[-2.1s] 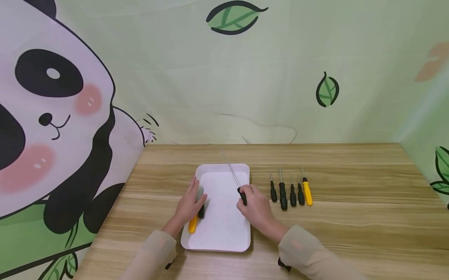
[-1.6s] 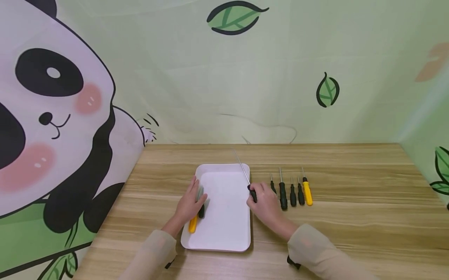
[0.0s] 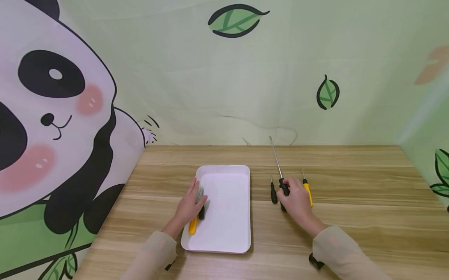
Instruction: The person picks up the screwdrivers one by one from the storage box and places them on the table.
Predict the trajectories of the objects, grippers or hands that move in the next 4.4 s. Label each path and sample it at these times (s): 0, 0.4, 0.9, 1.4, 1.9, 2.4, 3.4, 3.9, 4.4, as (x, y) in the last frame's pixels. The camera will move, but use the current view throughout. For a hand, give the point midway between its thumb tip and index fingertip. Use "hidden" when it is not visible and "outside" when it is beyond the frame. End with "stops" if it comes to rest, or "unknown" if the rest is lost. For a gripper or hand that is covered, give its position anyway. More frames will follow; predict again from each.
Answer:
long screwdriver with black and yellow handle: (282, 181) (288, 179) (297, 180) (306, 179) (312, 181) (315, 184) (315, 189) stops
right hand: (275, 183) (281, 182) (289, 182) (297, 181) (303, 183) (305, 185) (306, 190) stops

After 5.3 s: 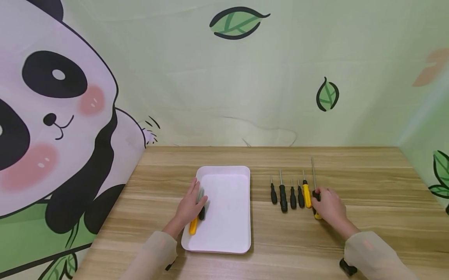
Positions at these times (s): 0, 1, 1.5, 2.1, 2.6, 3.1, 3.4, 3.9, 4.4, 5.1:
right hand: (305, 192) (297, 186) (289, 187) (281, 190) (274, 192) (268, 194) (264, 195) (255, 199) (249, 200) (240, 202)

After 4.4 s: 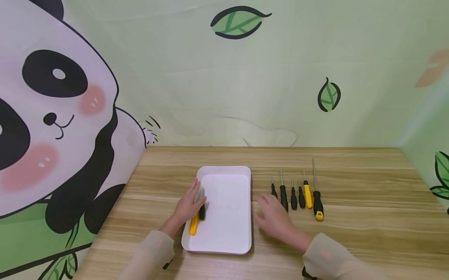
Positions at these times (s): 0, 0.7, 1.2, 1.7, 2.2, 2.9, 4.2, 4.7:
right hand: (250, 201) (240, 202) (234, 201) (228, 198) (223, 197) unknown

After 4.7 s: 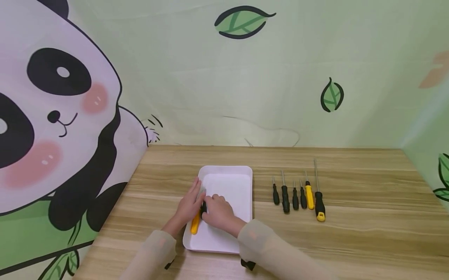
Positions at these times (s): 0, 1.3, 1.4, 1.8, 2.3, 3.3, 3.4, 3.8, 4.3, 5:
small black screwdriver: (204, 207) (203, 206) (203, 206) (203, 207) (204, 207) (209, 203) (211, 202) (213, 198) (214, 195) (222, 192)
right hand: (204, 201) (202, 205) (202, 204) (203, 204) (204, 205) (209, 203) (211, 203) (213, 200) (214, 197) (222, 192)

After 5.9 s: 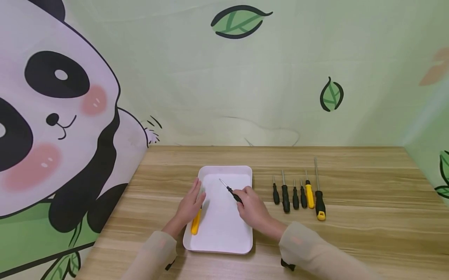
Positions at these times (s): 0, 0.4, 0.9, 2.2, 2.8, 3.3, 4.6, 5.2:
small black screwdriver: (233, 193) (238, 192) (246, 193) (272, 184) (283, 182) (293, 182) (321, 180) (328, 183)
right hand: (232, 193) (236, 192) (243, 191) (265, 183) (277, 181) (285, 181) (310, 179) (318, 181)

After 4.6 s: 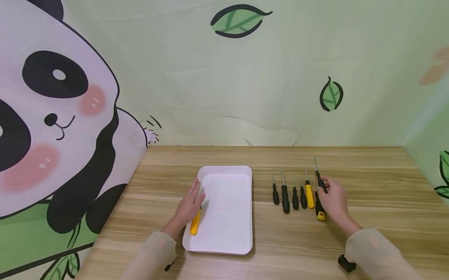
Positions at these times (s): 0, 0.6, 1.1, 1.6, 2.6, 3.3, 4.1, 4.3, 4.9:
small black screwdriver: (321, 180) (328, 183) (329, 187) (329, 189) (328, 188) (329, 189) (328, 188) (328, 188) hidden
right hand: (310, 179) (317, 181) (319, 185) (320, 188) (318, 188) (317, 188) (316, 182) (313, 181) (299, 181)

